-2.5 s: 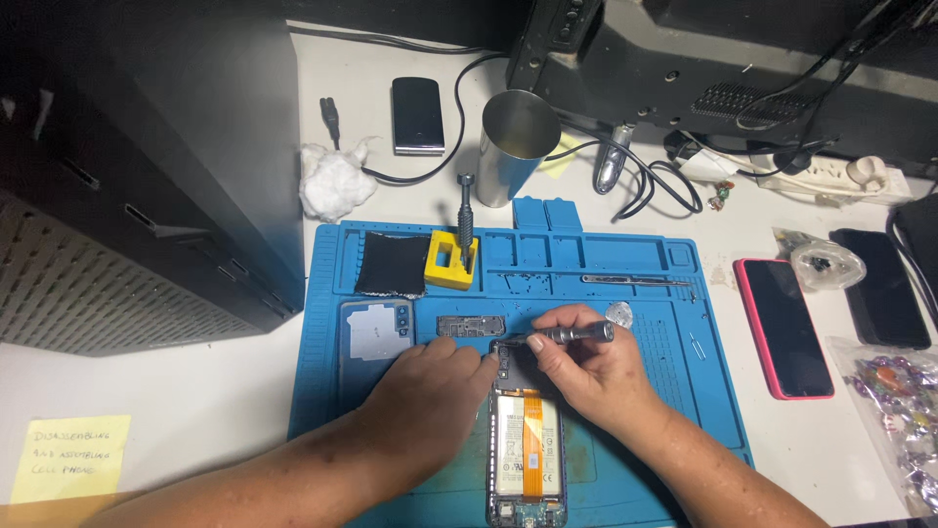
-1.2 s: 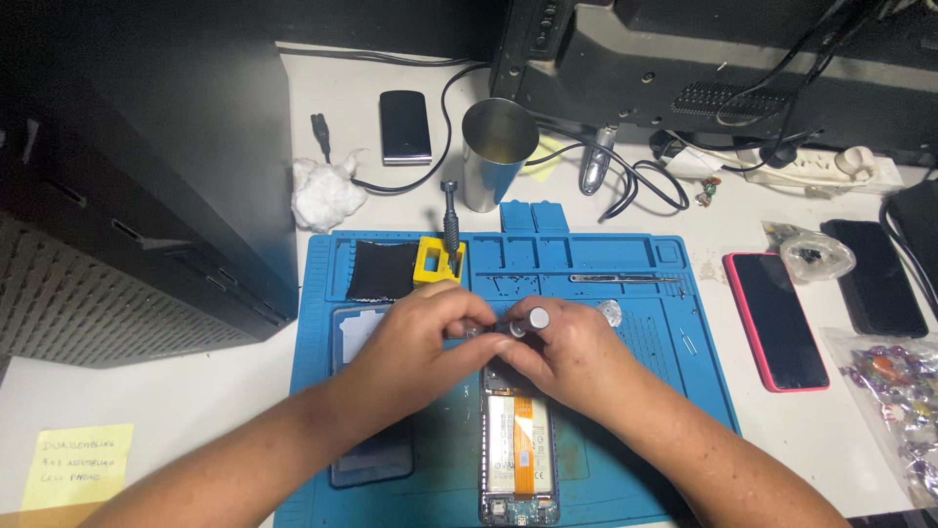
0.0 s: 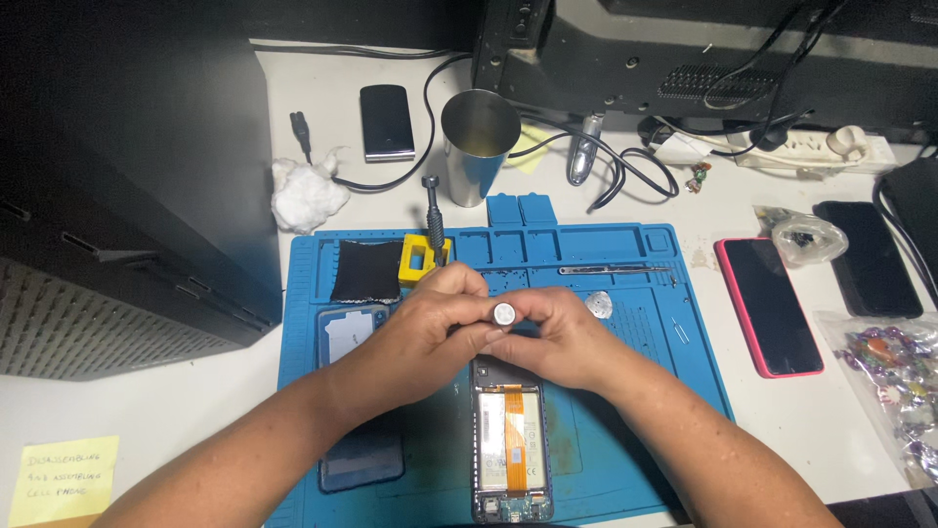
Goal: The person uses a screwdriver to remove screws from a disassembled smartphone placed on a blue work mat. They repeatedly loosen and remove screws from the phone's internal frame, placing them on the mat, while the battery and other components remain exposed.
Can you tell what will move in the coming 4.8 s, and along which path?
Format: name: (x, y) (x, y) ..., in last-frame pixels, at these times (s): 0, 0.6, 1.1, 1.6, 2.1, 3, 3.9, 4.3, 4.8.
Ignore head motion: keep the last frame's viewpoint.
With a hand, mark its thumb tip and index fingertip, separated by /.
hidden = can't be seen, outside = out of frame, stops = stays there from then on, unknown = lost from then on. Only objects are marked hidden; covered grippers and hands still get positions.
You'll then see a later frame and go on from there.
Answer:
gray precision screwdriver with silver cap: (500, 317) (495, 317) (493, 317) (500, 314) (489, 315) (518, 325) (699, 302) (697, 334) (679, 335)
left hand: (501, 324)/(505, 328) (498, 333)/(506, 333) (494, 327)/(503, 323) (493, 327)/(501, 317) (493, 324)/(504, 308) (475, 404)/(466, 365) (484, 418)/(484, 357) (505, 499)/(501, 430) (535, 522)/(503, 445)
right hand: (482, 347)/(485, 338) (477, 349)/(490, 339) (479, 349)/(473, 292) (476, 353)/(474, 268) (471, 355)/(476, 266) (468, 343)/(499, 326) (655, 304)/(648, 287) (661, 330)/(661, 321) (644, 333)/(646, 325)

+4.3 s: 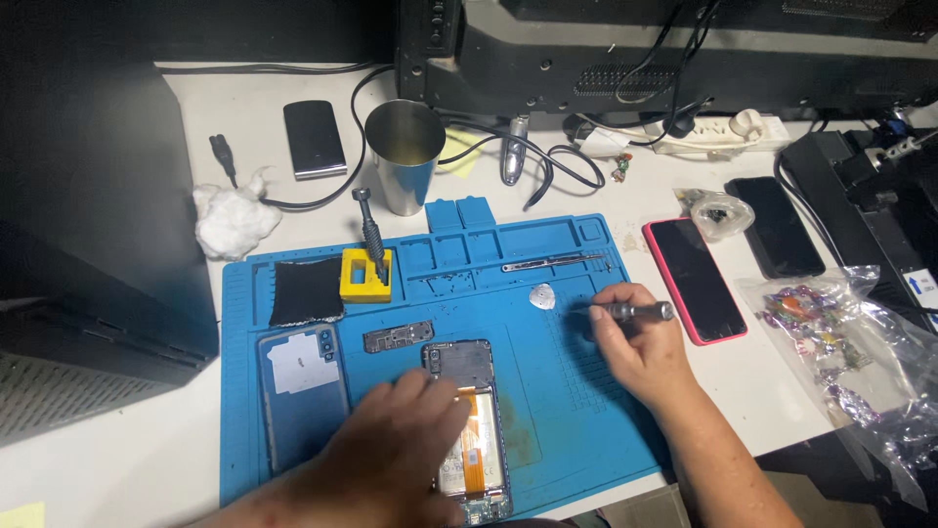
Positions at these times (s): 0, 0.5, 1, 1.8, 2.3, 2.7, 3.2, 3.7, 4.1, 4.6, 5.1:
gray precision screwdriver with silver cap: (630, 311) (614, 315) (629, 318) (563, 360) (558, 364) (558, 368) (559, 372) (559, 372) (534, 374) (511, 353) (516, 362)
left hand: (467, 497)/(457, 430) (498, 514)/(463, 445) (467, 511)/(463, 439) (481, 492)/(479, 390) (483, 487)/(479, 392) (483, 484)/(481, 390) (482, 482)/(480, 392) (481, 480)/(480, 391) (481, 416)/(477, 400) (525, 374)/(514, 362) (530, 380)/(523, 370)
right hand: (598, 312)/(598, 304) (584, 317)/(585, 309) (590, 320)/(590, 311) (539, 371)/(531, 360) (535, 376)/(529, 361) (533, 382)/(527, 364) (532, 387)/(527, 371) (531, 386)/(525, 372) (504, 392)/(511, 363) (493, 391)/(506, 355) (490, 393)/(490, 311)

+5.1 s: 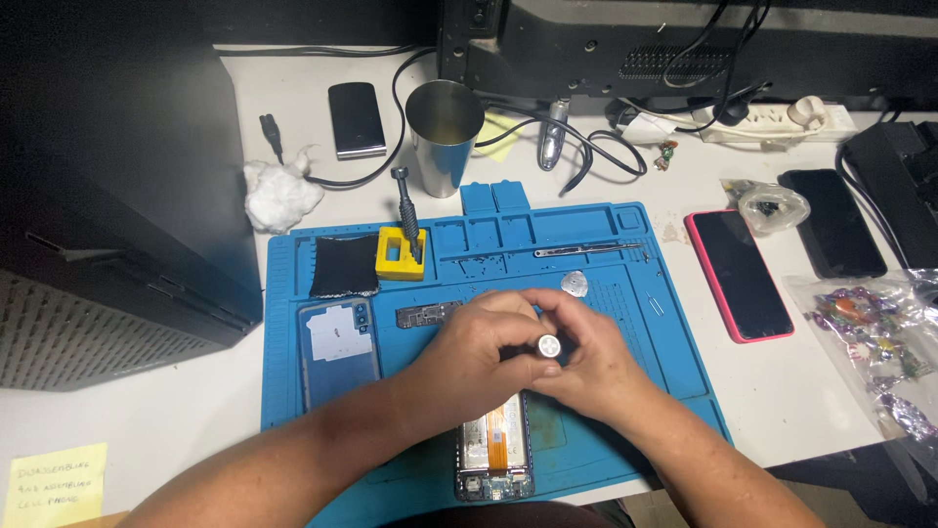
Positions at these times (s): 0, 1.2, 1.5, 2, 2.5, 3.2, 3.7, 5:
gray precision screwdriver with silver cap: (545, 348) (549, 351) (548, 342) (574, 354) (677, 299) (663, 309) (649, 323) (577, 349)
left hand: (558, 365)/(551, 354) (547, 367)/(556, 360) (518, 353)/(573, 307) (498, 399)/(500, 395) (476, 389)/(507, 395) (497, 434)/(498, 386) (492, 435)/(501, 376) (484, 405)/(494, 395)
right hand: (517, 377)/(521, 296) (524, 383)/(522, 307) (525, 369)/(524, 309) (517, 368)/(560, 361) (638, 301)/(634, 293) (625, 310)/(630, 297) (618, 322)/(623, 308) (545, 360)/(546, 348)

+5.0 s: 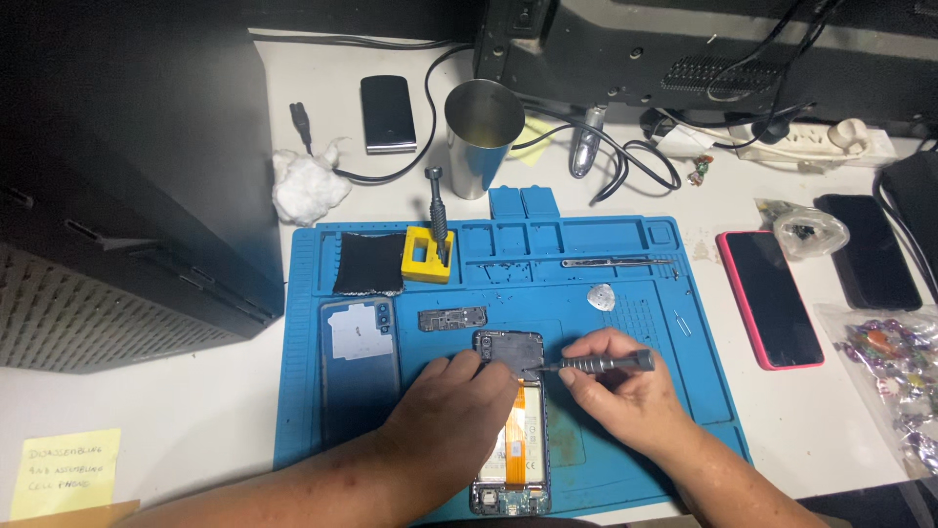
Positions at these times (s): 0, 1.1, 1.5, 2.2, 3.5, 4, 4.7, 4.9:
gray precision screwdriver with silver cap: (601, 364) (593, 373) (565, 357) (564, 352) (560, 344) (571, 355) (715, 282) (664, 293)
left hand: (502, 415)/(512, 405) (515, 414)/(511, 410) (496, 400)/(504, 400) (554, 366)/(563, 358) (564, 366)/(558, 353) (524, 359)/(539, 354) (515, 436)/(527, 385) (517, 436)/(527, 387)
right hand: (567, 373)/(568, 360) (558, 383)/(561, 367) (534, 379)/(543, 363) (537, 380)/(533, 361) (527, 375)/(560, 359) (529, 369)/(566, 362) (673, 266)/(661, 277) (627, 295)/(616, 287)

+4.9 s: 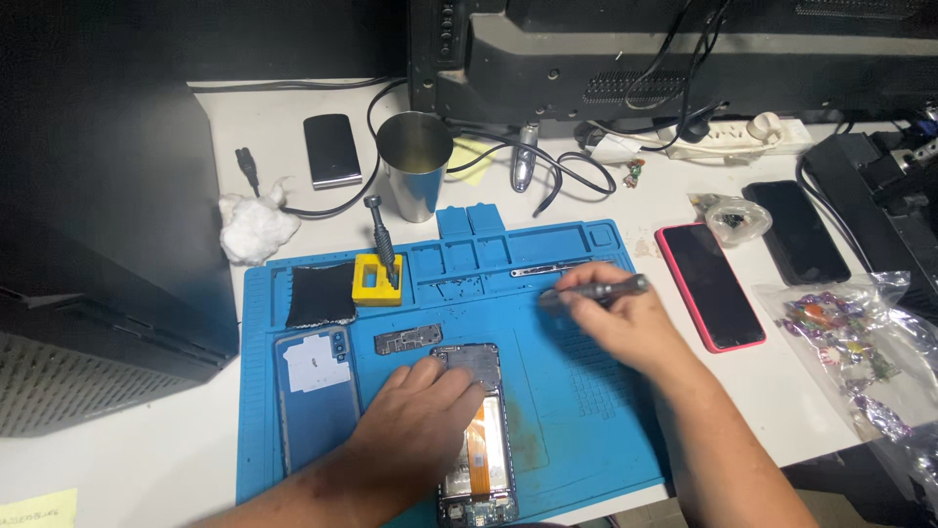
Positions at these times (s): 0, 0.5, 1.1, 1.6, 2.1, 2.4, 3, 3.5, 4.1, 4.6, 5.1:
gray precision screwdriver with silver cap: (601, 290) (581, 297) (582, 299) (510, 357) (499, 365) (498, 366) (498, 367) (496, 369) (498, 370) (492, 378) (453, 368)
left hand: (480, 446)/(486, 396) (484, 446)/(476, 409) (443, 402)/(438, 393) (433, 437)/(422, 432) (419, 435)/(419, 429) (419, 435)/(419, 427) (424, 439)/(423, 425) (421, 421)/(436, 401) (411, 415)/(436, 389) (409, 414)/(431, 390) (455, 390)/(446, 369)
right hand: (568, 296)/(558, 289) (544, 305)/(541, 300) (546, 306)/(541, 305) (480, 379)/(469, 363) (469, 390)/(459, 371) (469, 390)/(456, 372) (469, 389)/(457, 373) (468, 388)/(458, 371) (468, 393)/(457, 374) (462, 399)/(455, 377) (436, 396)/(453, 380)

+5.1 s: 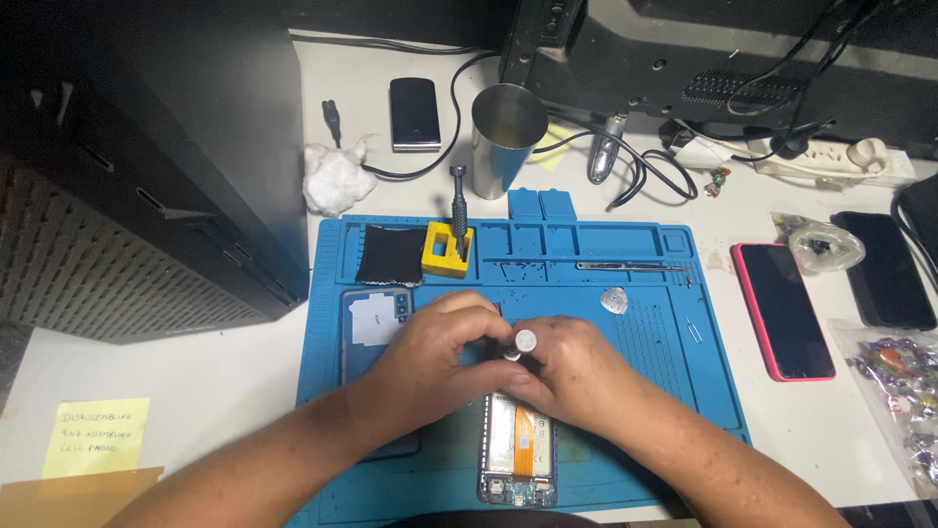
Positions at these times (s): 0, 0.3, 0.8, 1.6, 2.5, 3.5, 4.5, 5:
gray precision screwdriver with silver cap: (517, 348) (523, 339) (501, 337) (524, 361) (614, 283) (568, 312) (585, 312) (587, 311)
left hand: (523, 369)/(515, 347) (525, 356)/(519, 345) (520, 352)/(510, 347) (514, 361)/(521, 365) (483, 411)/(490, 383) (479, 358)/(491, 327) (493, 353)/(502, 343) (486, 350)/(499, 341)
right hand: (493, 372)/(511, 360) (502, 384)/(506, 343) (488, 374)/(508, 350) (500, 385)/(498, 366) (606, 278)/(596, 292) (564, 322)/(546, 335) (571, 335)/(567, 339) (569, 334)/(570, 334)

